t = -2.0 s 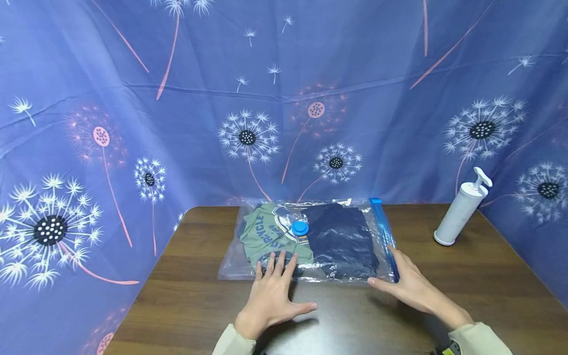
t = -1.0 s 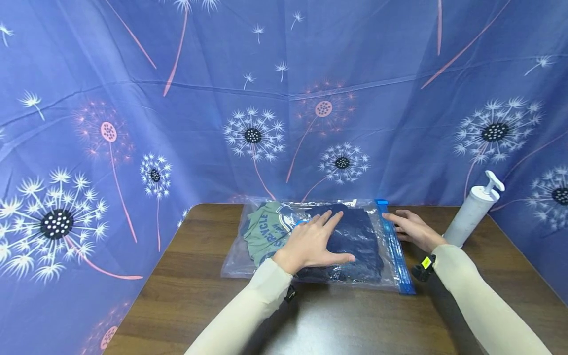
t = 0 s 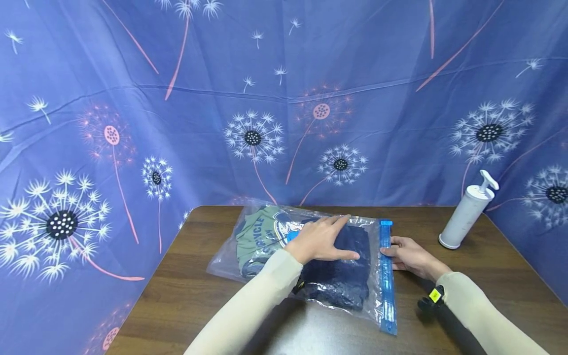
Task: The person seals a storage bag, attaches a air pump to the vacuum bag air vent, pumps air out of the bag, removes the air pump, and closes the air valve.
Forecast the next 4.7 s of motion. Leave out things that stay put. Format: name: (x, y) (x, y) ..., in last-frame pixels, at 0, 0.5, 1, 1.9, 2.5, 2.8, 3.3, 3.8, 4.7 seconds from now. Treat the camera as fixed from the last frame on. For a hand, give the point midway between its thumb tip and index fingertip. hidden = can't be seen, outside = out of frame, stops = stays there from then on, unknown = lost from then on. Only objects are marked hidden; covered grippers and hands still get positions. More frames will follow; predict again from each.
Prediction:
clear vacuum storage bag with clothes: (307, 258) (304, 264) (303, 263) (298, 277) (298, 276) (298, 276) (297, 277) (295, 277) (294, 280)
small blue zipper slider clip: (386, 223) (386, 223) (386, 223) (386, 223) (386, 223) (373, 217) (368, 216) (368, 222) (374, 229)
left hand: (361, 237) (389, 232) (390, 230) (364, 239) (370, 227) (371, 230) (373, 222) (373, 226) (377, 230)
right hand: (388, 249) (387, 255) (388, 256) (377, 257) (380, 251) (378, 227) (376, 222) (377, 230) (382, 240)

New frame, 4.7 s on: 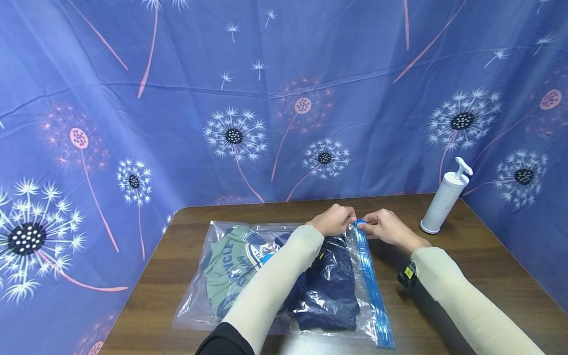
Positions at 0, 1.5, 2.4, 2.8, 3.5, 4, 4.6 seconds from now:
small blue zipper slider clip: (360, 223) (357, 225) (357, 225) (358, 230) (359, 243) (364, 253) (364, 257)
left hand: (362, 222) (363, 222) (357, 218) (356, 218) (351, 213) (345, 206) (352, 209)
right hand: (368, 231) (360, 230) (361, 233) (363, 237) (365, 250) (371, 259) (369, 262)

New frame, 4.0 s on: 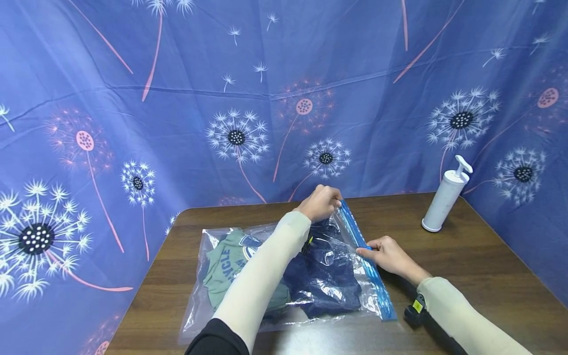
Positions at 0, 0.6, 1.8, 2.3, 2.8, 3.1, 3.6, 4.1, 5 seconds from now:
small blue zipper slider clip: (367, 248) (367, 251) (372, 265) (375, 275) (377, 283) (380, 289) (381, 293) (381, 294) hidden
left hand: (347, 205) (354, 208) (344, 202) (341, 199) (339, 200) (333, 198) (331, 197) (331, 199) (267, 256)
right hand: (373, 257) (371, 260) (380, 275) (383, 286) (386, 293) (388, 299) (387, 306) (384, 308) (335, 266)

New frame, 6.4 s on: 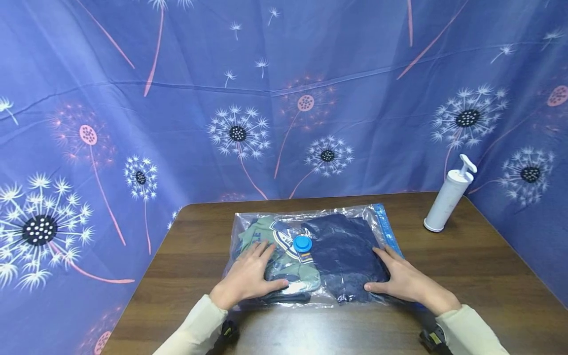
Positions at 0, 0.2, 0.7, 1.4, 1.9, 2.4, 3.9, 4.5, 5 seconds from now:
left hand: (286, 264) (292, 267) (294, 269) (294, 270) (295, 271) (295, 272) (295, 272) (289, 269) (281, 269)
right hand: (375, 269) (374, 270) (374, 270) (330, 253) (309, 245) (300, 245) stops

